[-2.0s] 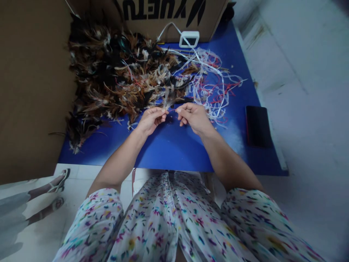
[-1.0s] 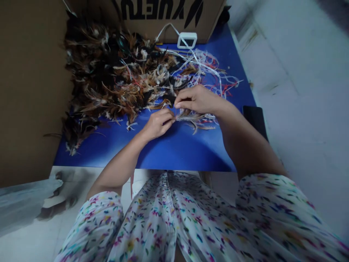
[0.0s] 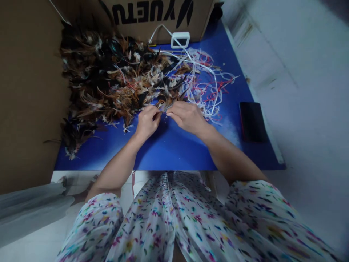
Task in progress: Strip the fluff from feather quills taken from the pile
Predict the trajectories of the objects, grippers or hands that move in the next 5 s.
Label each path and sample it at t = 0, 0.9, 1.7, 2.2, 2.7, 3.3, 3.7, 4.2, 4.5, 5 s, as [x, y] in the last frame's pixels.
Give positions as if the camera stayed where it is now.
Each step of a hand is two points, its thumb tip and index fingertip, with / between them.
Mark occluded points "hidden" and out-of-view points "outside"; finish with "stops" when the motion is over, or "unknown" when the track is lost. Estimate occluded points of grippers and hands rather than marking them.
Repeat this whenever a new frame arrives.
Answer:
brown feather with pale fluff: [170, 103] [167, 94] [165, 100] [166, 98] [168, 99] [167, 100] [167, 101] [168, 103] [167, 103] [164, 103]
left hand: [160, 113]/[161, 118] [159, 106]/[158, 111] [155, 109]/[158, 112] [160, 111]/[162, 112] [162, 109]/[161, 110] [159, 110]/[161, 109] [159, 109]/[159, 112] [162, 112]/[162, 113] [161, 112]/[162, 112] [159, 109]/[158, 109]
right hand: [167, 113]/[166, 116] [163, 109]/[166, 110] [159, 108]/[163, 110] [161, 106]/[163, 107] [164, 108]/[166, 108] [162, 109]/[167, 109] [162, 109]/[168, 108] [162, 112]/[167, 111] [162, 114]/[167, 112] [159, 114]/[166, 112]

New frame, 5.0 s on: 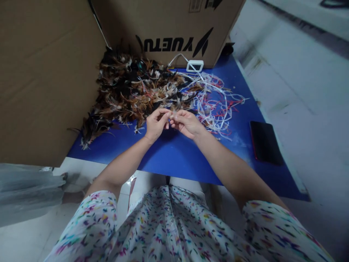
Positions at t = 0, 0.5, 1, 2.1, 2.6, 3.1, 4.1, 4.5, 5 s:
brown feather with pale fluff: [176, 109] [174, 113] [175, 117] [179, 122] [180, 124] stops
left hand: [171, 113]/[170, 114] [171, 113]/[168, 114] [173, 113]/[169, 116] [179, 120]/[176, 121] [183, 124]/[177, 125] [180, 119]/[175, 120] [181, 120]/[173, 120] stops
right hand: [170, 117]/[177, 118] [170, 120]/[175, 119] [173, 115]/[177, 115] [177, 117]/[177, 119] [176, 116]/[177, 119] [177, 121]/[176, 120] [178, 121]/[177, 122] [180, 122]/[177, 118] [176, 125]/[177, 120]

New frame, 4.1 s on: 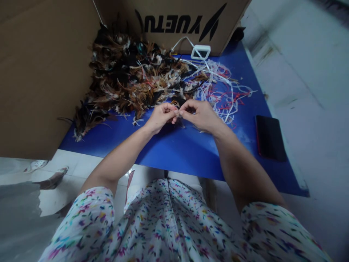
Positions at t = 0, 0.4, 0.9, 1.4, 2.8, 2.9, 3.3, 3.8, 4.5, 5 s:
brown feather with pale fluff: [181, 116] [181, 116] [181, 118] [181, 117] [178, 109] [178, 109] [180, 112] [182, 116] stops
left hand: [184, 111]/[175, 111] [184, 112]/[173, 109] [184, 113]/[173, 110] [177, 112]/[175, 112] [177, 102]/[167, 104] [178, 103]/[167, 104] [177, 106]/[168, 104] [175, 108]/[172, 104] [175, 107]/[169, 104] [178, 105]/[166, 103]
right hand: [180, 113]/[179, 114] [182, 113]/[179, 109] [178, 117]/[180, 111] [179, 114]/[180, 108] [176, 110]/[174, 112] [178, 110]/[175, 109] [177, 108]/[178, 107] [179, 106]/[181, 104] [176, 108]/[183, 105] [180, 106]/[190, 102]

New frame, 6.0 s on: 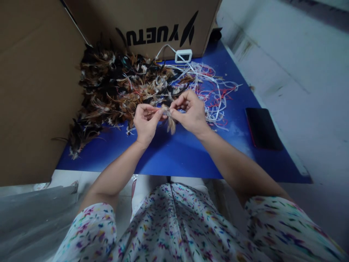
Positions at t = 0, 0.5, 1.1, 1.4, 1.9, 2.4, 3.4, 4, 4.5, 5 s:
brown feather with pale fluff: [171, 119] [174, 117] [172, 117] [173, 118] [174, 115] [152, 94] [135, 90] hidden hidden hidden
left hand: [164, 110]/[151, 110] [162, 109]/[150, 109] [156, 108]/[149, 108] [164, 113]/[165, 104] [163, 114]/[166, 114] [159, 104]/[159, 106] [136, 105]/[137, 112] [82, 159]/[82, 159] [72, 149]/[71, 145] [129, 129]/[128, 129]
right hand: [164, 109]/[179, 104] [170, 106]/[183, 102] [170, 110]/[181, 103] [173, 112]/[181, 104] [172, 111]/[176, 105] [163, 131]/[165, 127] [158, 144]/[154, 145] stops

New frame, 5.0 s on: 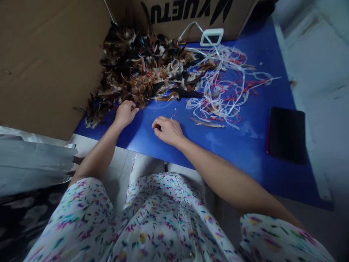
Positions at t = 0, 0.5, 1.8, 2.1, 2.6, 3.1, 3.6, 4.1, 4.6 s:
dark brown feather with grey fluff: hidden [152, 87] [184, 97] [184, 96] [185, 99] [183, 100] [167, 77] hidden hidden
left hand: [136, 110]/[135, 110] [154, 101]/[146, 103] [171, 108]/[168, 104] [171, 103]/[170, 102] [174, 106]/[171, 105] [172, 108]/[167, 107] [163, 95]/[157, 93] [161, 92]/[158, 85] [172, 107]/[176, 104]
right hand: [157, 129]/[152, 129] [156, 122]/[155, 120] [180, 89]/[180, 105] [182, 87]/[182, 103] [181, 86]/[182, 103] [178, 91]/[179, 106] [197, 83]/[197, 89] [218, 101]/[214, 99] [223, 114]/[221, 113]

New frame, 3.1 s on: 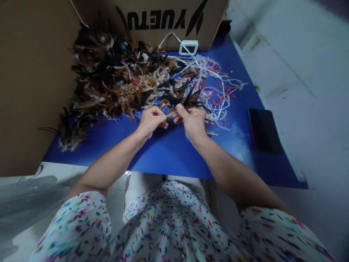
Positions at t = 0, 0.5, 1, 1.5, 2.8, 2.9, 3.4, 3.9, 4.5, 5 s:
dark brown feather with grey fluff: [178, 109] [158, 86] hidden hidden hidden hidden hidden hidden hidden hidden
small slender tan feather: [210, 133] [210, 133] [210, 133] [210, 133] [182, 107] [180, 107] [167, 98] [153, 90] [152, 87] [158, 90]
large black feather: [176, 100] [176, 100] [176, 100] [176, 100] [176, 100] [176, 100] [176, 100] [177, 95] [219, 56] [187, 70]
left hand: [167, 118]/[162, 117] [155, 104]/[149, 103] [152, 101]/[148, 94] [165, 115]/[168, 112] [184, 119]/[177, 122] [184, 120]/[176, 124] [168, 105]/[169, 111] [153, 100]/[154, 100] [150, 93]/[149, 99] [163, 100]/[164, 104]
right hand: [173, 100]/[175, 115] [190, 92]/[190, 97] [208, 107]/[205, 106] [215, 119]/[213, 119] [176, 111]/[187, 104] [173, 112]/[184, 105] [185, 100]/[183, 99] [188, 96]/[181, 96] [197, 65]/[200, 70] [171, 83]/[175, 85]

